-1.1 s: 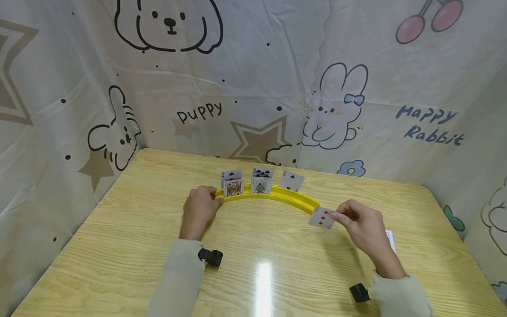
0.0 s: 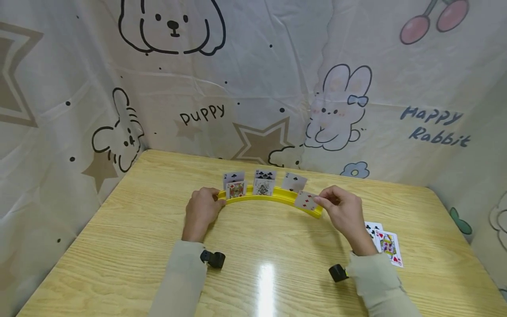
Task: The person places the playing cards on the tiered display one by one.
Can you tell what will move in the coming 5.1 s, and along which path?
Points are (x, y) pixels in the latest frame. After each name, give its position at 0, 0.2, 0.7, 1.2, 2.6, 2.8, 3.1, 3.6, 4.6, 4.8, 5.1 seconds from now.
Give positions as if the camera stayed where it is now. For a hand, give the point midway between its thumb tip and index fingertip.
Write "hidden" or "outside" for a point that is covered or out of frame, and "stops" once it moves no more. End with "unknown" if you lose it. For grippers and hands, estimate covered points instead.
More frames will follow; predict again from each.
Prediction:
three of diamonds playing card: (307, 201) (303, 200) (297, 195) (293, 193) stops
right hand: (315, 198) (312, 196) (306, 191) (301, 190) (297, 191) (298, 190) (298, 188) (312, 188) (344, 203) (349, 206) (359, 211)

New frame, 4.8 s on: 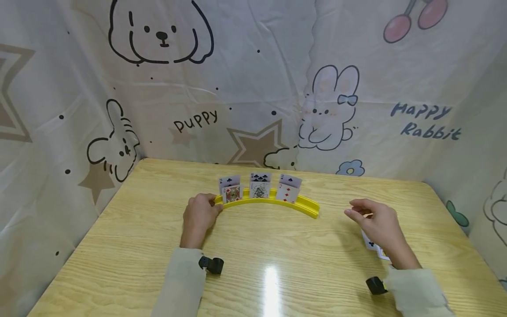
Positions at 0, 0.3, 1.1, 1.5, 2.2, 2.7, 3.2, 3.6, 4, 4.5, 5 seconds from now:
queen of hearts playing card: (383, 254) (383, 254) (383, 254) (388, 243) (386, 245) (385, 247) (380, 243) (369, 231) (355, 223) (341, 209) (329, 197)
right hand: (344, 205) (354, 209) (376, 224) (384, 230) (383, 231) (385, 233) (382, 228) (374, 221) (362, 214) (349, 202) (338, 192)

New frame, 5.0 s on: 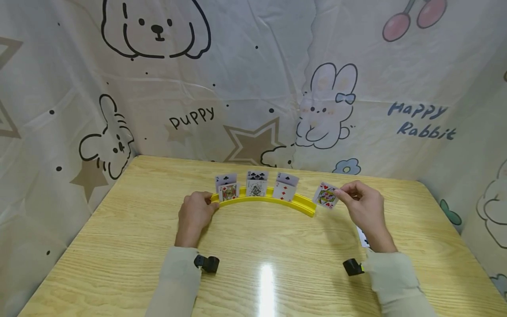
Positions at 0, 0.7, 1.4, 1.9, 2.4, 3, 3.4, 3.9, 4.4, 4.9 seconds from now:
queen of hearts playing card: (326, 195) (317, 191) stops
seven of clubs playing card: (363, 237) (363, 237) (363, 237) (363, 237) (363, 237) (363, 237) (363, 237) (371, 231) (369, 232) (370, 237)
right hand: (335, 191) (324, 186) (320, 187) (319, 189) (327, 193) (349, 201) (360, 214) (368, 219) (366, 219) (368, 224)

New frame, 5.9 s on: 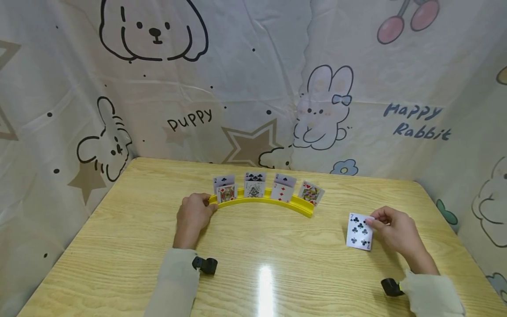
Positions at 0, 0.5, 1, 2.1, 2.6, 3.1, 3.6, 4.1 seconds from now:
seven of clubs playing card: (360, 232) (351, 219) (339, 214) (307, 200) (305, 201) stops
right hand: (365, 218) (359, 209) (348, 206) (320, 197) (317, 198) (316, 198) stops

